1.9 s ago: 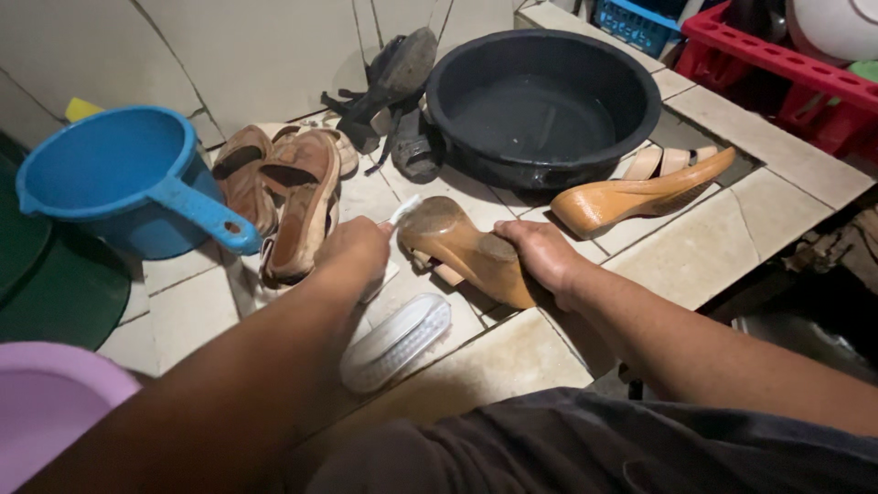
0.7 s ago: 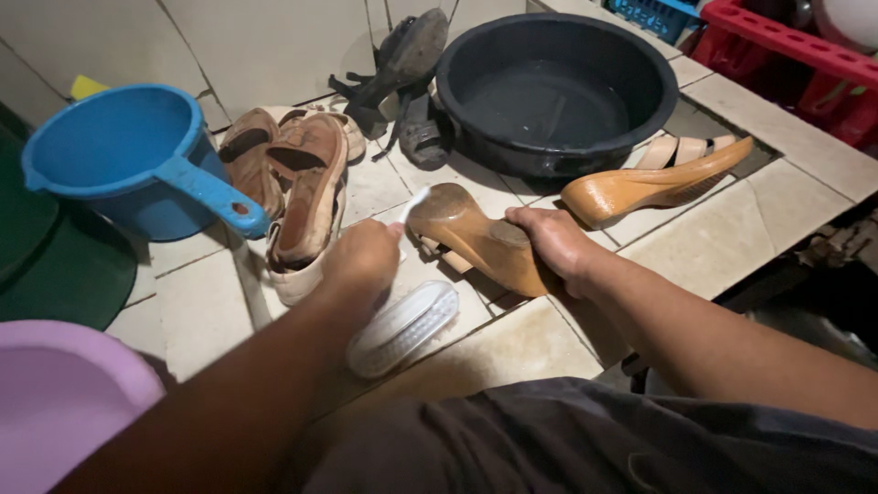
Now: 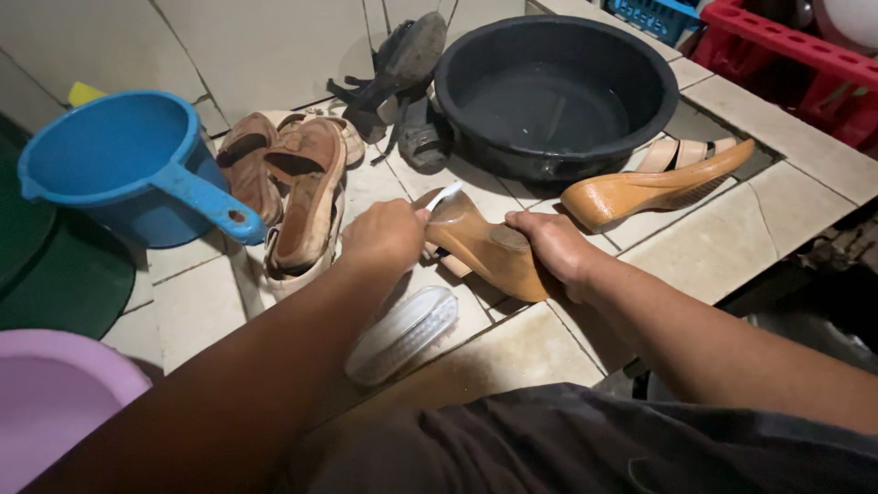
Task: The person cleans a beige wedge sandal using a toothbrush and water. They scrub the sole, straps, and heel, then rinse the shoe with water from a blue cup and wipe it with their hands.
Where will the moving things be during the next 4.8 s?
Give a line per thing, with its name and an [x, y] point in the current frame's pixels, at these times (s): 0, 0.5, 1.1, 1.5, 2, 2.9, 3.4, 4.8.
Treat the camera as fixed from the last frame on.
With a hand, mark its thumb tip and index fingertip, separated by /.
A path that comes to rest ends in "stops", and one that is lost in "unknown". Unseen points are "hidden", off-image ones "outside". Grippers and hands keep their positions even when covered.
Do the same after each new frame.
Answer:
beige wedge sandal: [484, 247] [480, 246] [478, 246] [479, 246] [478, 247] [469, 247] [453, 243] [459, 226]
white toothbrush: [434, 202] [454, 219] [463, 237] [467, 237] [468, 240] [405, 218] [415, 233] [446, 230]
left hand: [424, 213]/[406, 230] [441, 230]/[423, 247] [451, 256]/[432, 279] [452, 252]/[434, 278] [454, 254]/[441, 285] [396, 230]/[379, 255] [402, 246]/[389, 274] [436, 245]/[420, 267]
right hand: [510, 214]/[497, 236] [517, 208]/[500, 237] [524, 206]/[499, 236] [530, 203]/[506, 240] [534, 191]/[510, 230] [517, 208]/[501, 240] [484, 246]/[478, 247] [484, 279]/[509, 214]

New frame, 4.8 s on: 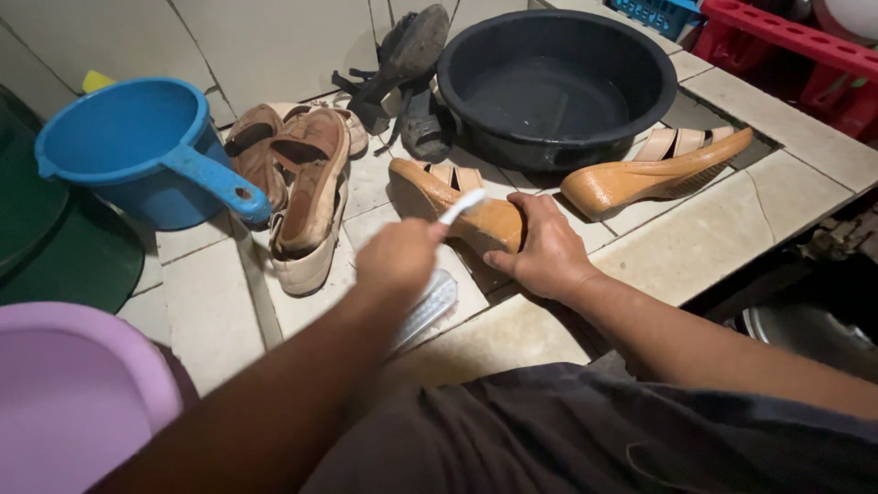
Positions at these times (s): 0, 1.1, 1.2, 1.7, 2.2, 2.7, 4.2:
white toothbrush: [451, 213] [433, 194] [461, 205] [422, 196] [423, 199] stops
left hand: [442, 227]/[425, 250] [425, 204]/[407, 229] [451, 219]/[432, 241] [409, 210]/[395, 229] [412, 212]/[396, 231] [412, 213]/[397, 234] [420, 214]/[402, 237]
right hand: [488, 260]/[513, 198] [504, 259]/[513, 196] [505, 259]/[514, 196] stops

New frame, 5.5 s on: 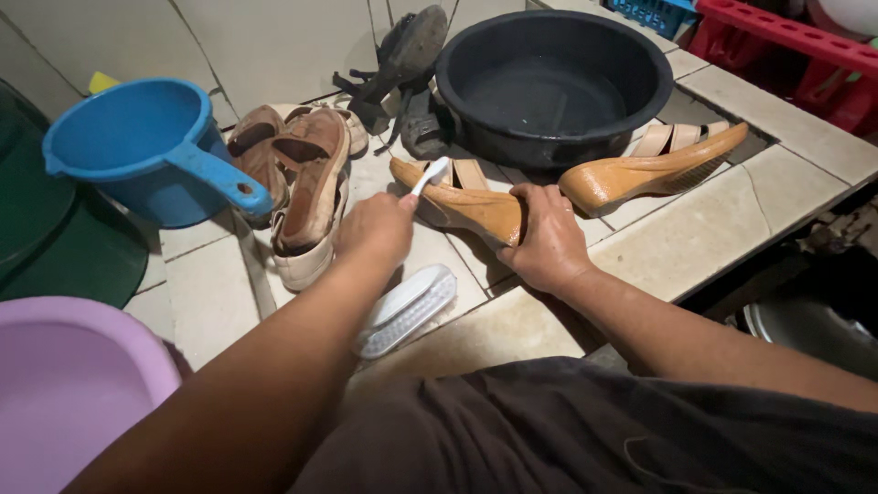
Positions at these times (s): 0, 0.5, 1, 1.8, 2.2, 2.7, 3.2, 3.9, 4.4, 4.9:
beige wedge sandal: [462, 203] [466, 205] [458, 216] [460, 228] [449, 223] [461, 235] stops
white toothbrush: [421, 184] [403, 186] [394, 196] [373, 232] [444, 233] [417, 246] [409, 245] [380, 228] [393, 232] [392, 234]
left hand: [413, 197]/[393, 217] [395, 201]/[381, 221] [382, 211]/[363, 236] [365, 241]/[346, 265] [430, 247]/[415, 266] [408, 251]/[391, 267] [397, 254]/[382, 267] [377, 243]/[355, 259] [389, 241]/[369, 253] [387, 245]/[369, 259]
right hand: [504, 251]/[514, 192] [520, 248]/[521, 189] [487, 264]/[505, 215] [497, 244]/[488, 233] [472, 200]/[474, 212] [463, 207]/[448, 216] [469, 211]/[456, 220] [470, 211]/[458, 218] [465, 212]/[457, 222] [457, 223]/[450, 229]

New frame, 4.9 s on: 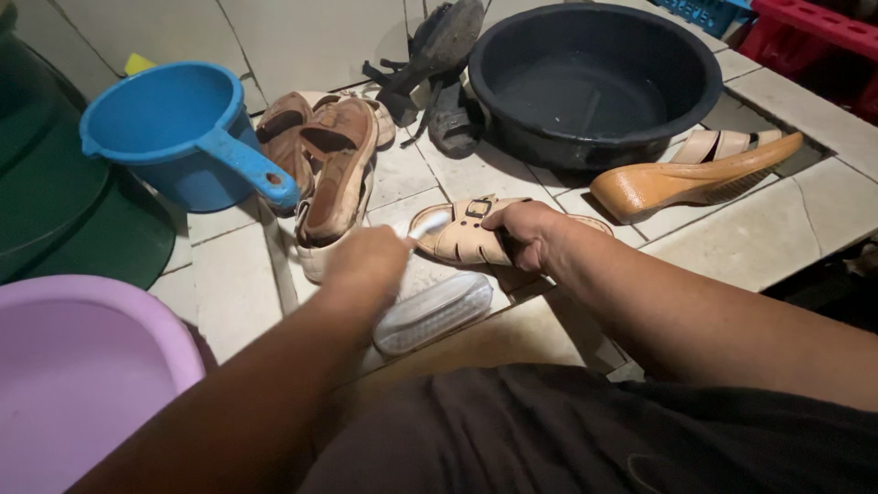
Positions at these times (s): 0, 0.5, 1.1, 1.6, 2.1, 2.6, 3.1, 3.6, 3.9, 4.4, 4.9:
beige wedge sandal: [486, 233] [487, 236] [488, 236] [506, 213] [519, 231] [514, 226] [510, 229] [513, 227] [514, 225] [488, 220] [504, 225]
white toothbrush: [418, 231] [416, 226] [436, 242] [439, 194] [422, 233] [460, 226] [456, 215] [450, 212] [438, 217] [438, 190] [418, 188]
left hand: [413, 242]/[393, 254] [414, 239]/[391, 253] [428, 248]/[408, 260] [425, 205]/[414, 228] [411, 233]/[396, 266] [439, 239]/[425, 259] [441, 224]/[426, 250] [436, 225]/[419, 255] [423, 226]/[409, 258] [423, 203]/[412, 230] [412, 198]/[397, 221]
right hand: [483, 222]/[475, 228] [485, 224]/[476, 225] [483, 223]/[475, 223] [498, 205]/[489, 206] [505, 218]/[508, 223] [514, 187]/[494, 210] [512, 198]/[497, 217] [513, 199]/[500, 215] [511, 197]/[502, 216] [490, 186]/[470, 189] [486, 182]/[473, 204]

